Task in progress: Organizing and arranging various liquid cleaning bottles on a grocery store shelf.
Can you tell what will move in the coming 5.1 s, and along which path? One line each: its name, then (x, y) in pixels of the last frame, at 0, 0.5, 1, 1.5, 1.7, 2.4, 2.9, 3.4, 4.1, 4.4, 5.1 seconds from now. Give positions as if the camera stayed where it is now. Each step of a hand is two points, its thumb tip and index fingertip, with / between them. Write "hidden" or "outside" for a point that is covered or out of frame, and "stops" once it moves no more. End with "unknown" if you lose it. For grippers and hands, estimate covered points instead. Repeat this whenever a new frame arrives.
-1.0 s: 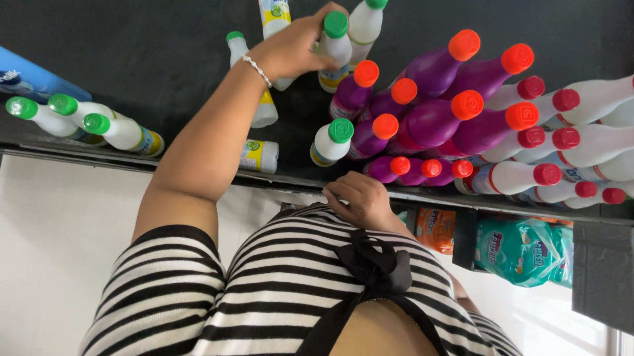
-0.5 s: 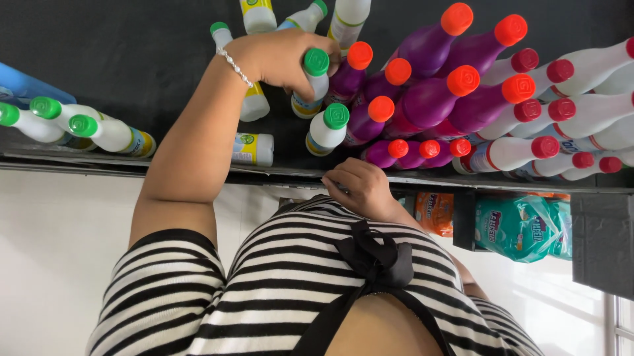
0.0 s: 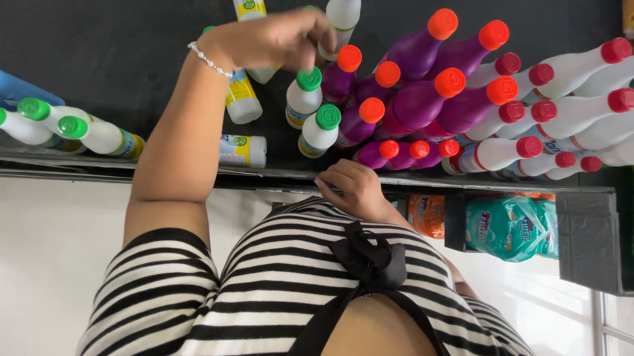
white bottle with green cap: (303, 99) (303, 99) (303, 99) (303, 99) (303, 99) (303, 99) (303, 99) (290, 94) (300, 88) stops
white bottle with green cap: (340, 23) (340, 23) (340, 23) (340, 23) (340, 23) (340, 23) (340, 23) (340, 23) (340, 23) (314, 33) (282, 53)
purple bottle with orange cap: (338, 78) (332, 68) (343, 57) (349, 55) (351, 48) stops
purple bottle with orange cap: (369, 90) (369, 90) (369, 90) (369, 90) (369, 90) (345, 85) (335, 89) (340, 87) stops
purple bottle with orange cap: (357, 125) (357, 125) (357, 125) (357, 125) (357, 125) (347, 124) stops
left hand: (310, 69)/(332, 44) (336, 65)/(346, 30) (346, 52)/(354, 35) (356, 53)/(367, 29) (338, 48)/(367, 11) (359, 80)/(368, 66) (347, 84)/(354, 74) (299, 97)/(301, 69) (321, 9)/(305, 11) (338, 7)/(329, 13) (309, 66)/(300, 17)
right hand: (318, 182)/(323, 179) (381, 92)/(377, 74) (370, 79)/(368, 65) (376, 69)/(367, 52) (373, 99)/(376, 86) (372, 112)/(356, 93) (349, 124)/(345, 97) (335, 190)/(331, 181) (293, 189)/(287, 182) (294, 184)/(288, 178) (296, 194)/(294, 158)

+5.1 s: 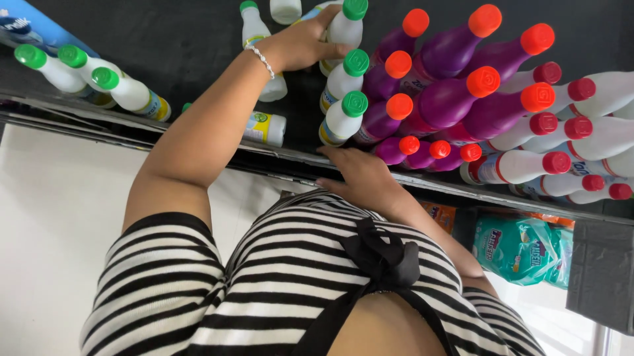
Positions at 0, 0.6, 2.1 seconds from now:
white bottle with green cap: (261, 51) (261, 51) (293, 100)
left hand: (350, 57)/(347, 5) (355, 40)/(348, 1) (307, 108)/(307, 71)
right hand: (320, 184)/(322, 148) (307, 171)/(316, 131) (305, 176)/(300, 143)

